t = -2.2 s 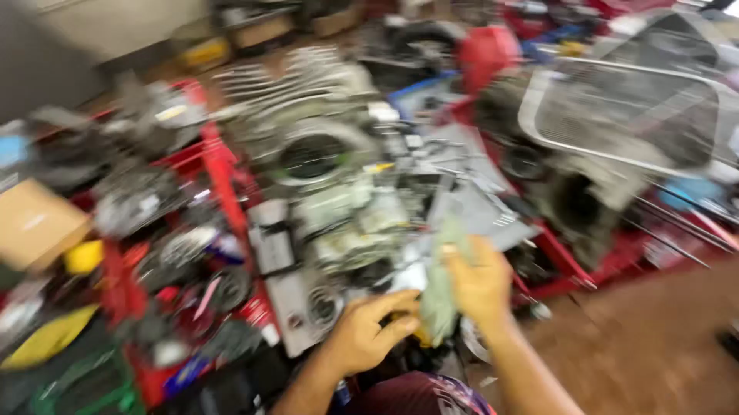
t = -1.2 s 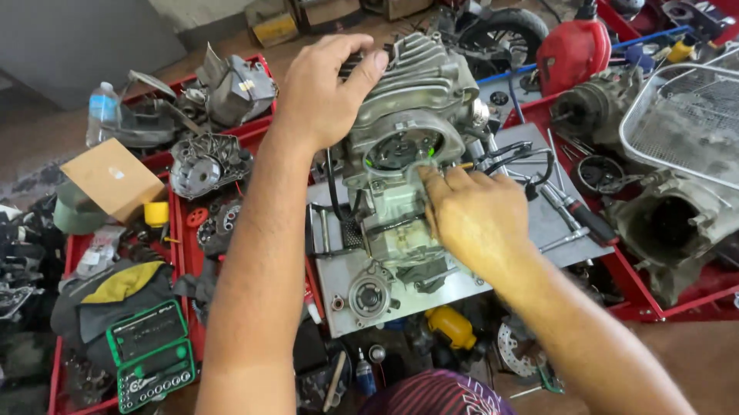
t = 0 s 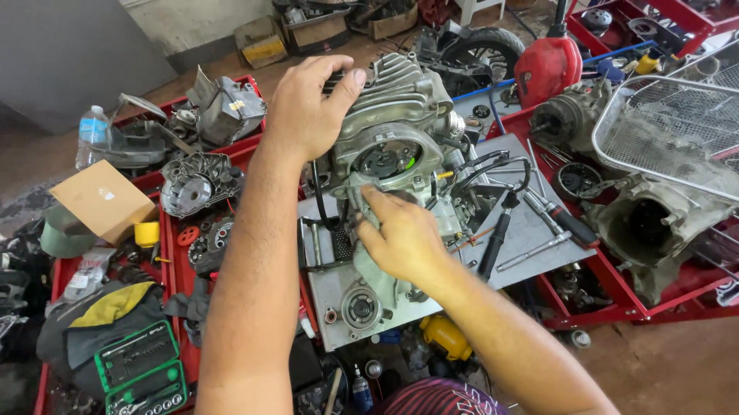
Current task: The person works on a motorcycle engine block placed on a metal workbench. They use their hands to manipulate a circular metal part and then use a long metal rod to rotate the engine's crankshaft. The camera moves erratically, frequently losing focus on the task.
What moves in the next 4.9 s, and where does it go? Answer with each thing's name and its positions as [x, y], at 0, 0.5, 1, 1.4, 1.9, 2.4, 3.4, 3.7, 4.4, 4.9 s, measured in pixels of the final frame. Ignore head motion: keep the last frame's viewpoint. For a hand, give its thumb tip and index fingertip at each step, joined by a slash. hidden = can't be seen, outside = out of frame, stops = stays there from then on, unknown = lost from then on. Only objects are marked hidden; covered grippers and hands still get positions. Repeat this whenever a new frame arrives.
grey-green cloth rag: [372, 244] [390, 230] [417, 204] [383, 224] [385, 236] [378, 243] [376, 233] [464, 206] [435, 193] [444, 180]
right hand: [361, 219]/[363, 188] [383, 214]/[374, 162] [397, 216]/[400, 206] [371, 209]/[370, 201] [378, 204]/[384, 207] [378, 209]/[383, 205] [375, 208]/[377, 208] [396, 208]/[396, 201] [394, 200]/[399, 201] [391, 194]/[384, 191]

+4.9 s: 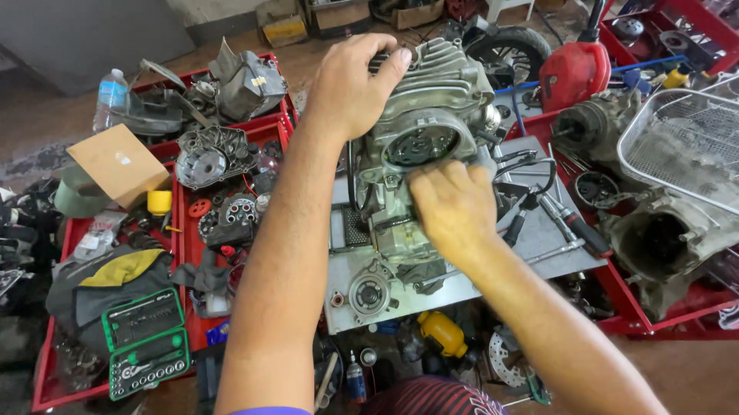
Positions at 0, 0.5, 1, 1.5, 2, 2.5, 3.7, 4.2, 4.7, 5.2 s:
grey-green cloth rag: [476, 173] [414, 196] [419, 184] [451, 182] [394, 191] [403, 194] [459, 182] [427, 205] [412, 201] [429, 200]
right hand: [420, 183]/[415, 179] [447, 192]/[418, 213] [425, 183]/[418, 208] [417, 179]/[397, 175] [405, 174]/[391, 184] [412, 190]/[414, 180] [438, 184]/[437, 185] [443, 180]/[437, 189] [430, 180]/[424, 186] [447, 178]/[444, 192]

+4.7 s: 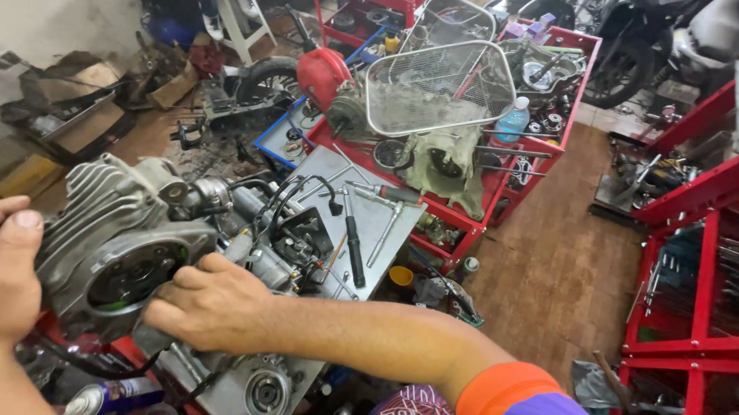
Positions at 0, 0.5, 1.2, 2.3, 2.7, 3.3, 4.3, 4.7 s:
grey-green cloth rag: [156, 334] [174, 319] [153, 332] [162, 328] [222, 296] [220, 284] [170, 286] [187, 279]
left hand: [25, 219]/[31, 204] [33, 219]/[33, 204] [37, 216]/[34, 199] [33, 210]/[35, 200] [28, 210]/[32, 195] [36, 206]/[38, 189] [42, 212]/[41, 199] [46, 210]/[44, 197]
right hand: [161, 301]/[162, 309] [177, 287]/[190, 297] [157, 294]/[166, 303] [161, 307]/[168, 312] [209, 267]/[210, 269] [173, 255]/[193, 256] [154, 236]/[170, 248] [210, 246]/[211, 251]

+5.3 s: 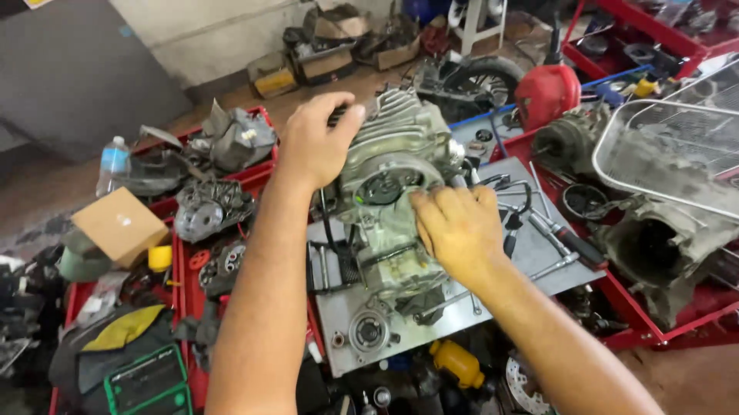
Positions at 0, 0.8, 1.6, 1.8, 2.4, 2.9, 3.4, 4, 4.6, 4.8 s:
grey-green cloth rag: [406, 219] [343, 221] [411, 218] [418, 217] [430, 227] [424, 220] [414, 200] [415, 196] [426, 209] [415, 205]
right hand: [415, 210]/[417, 199] [363, 229]/[365, 207] [421, 210]/[419, 185] [438, 206]/[422, 175] [421, 183]/[434, 185] [425, 180]/[437, 183] [413, 175]/[419, 178] [435, 167]/[433, 181] [444, 190]/[451, 199] [417, 188]/[416, 191]

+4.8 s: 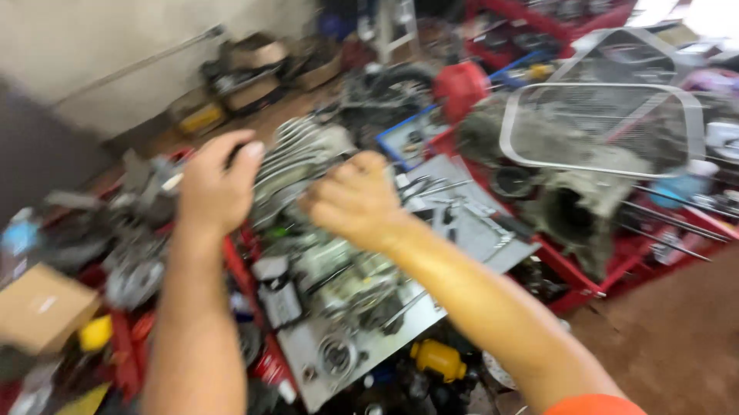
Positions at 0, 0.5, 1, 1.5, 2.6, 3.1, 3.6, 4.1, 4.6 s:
grey-green cloth rag: [309, 221] [333, 227] [325, 231] [295, 262] [311, 260] [309, 261] [292, 269] [319, 258] [320, 283]
right hand: [304, 205]/[311, 207] [335, 214]/[345, 212] [338, 215]/[335, 208] [269, 256]/[266, 259] [328, 228]/[326, 228] [320, 232]/[325, 239] [305, 253]/[310, 250] [341, 234]/[342, 232] [327, 259]/[335, 256]

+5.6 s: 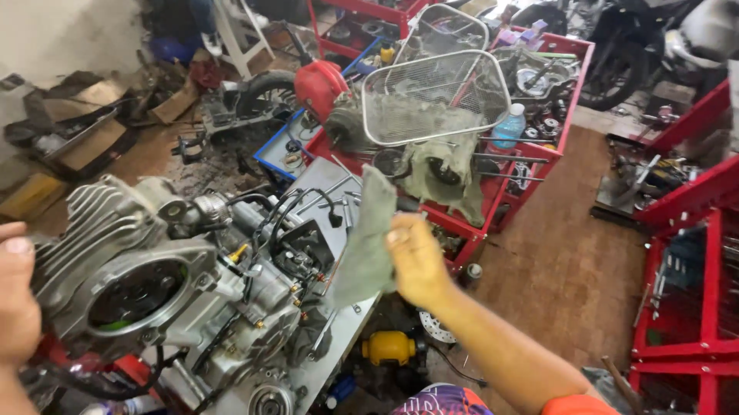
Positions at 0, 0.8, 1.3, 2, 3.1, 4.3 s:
grey-green cloth rag: [367, 244] [148, 327] [185, 308] [173, 307] [148, 336] [161, 318]
right hand: [391, 236]/[388, 226] [173, 356]/[158, 345] [225, 296]/[213, 286] [227, 298]/[197, 288] [164, 353]/[161, 342] [193, 335]/[159, 320]

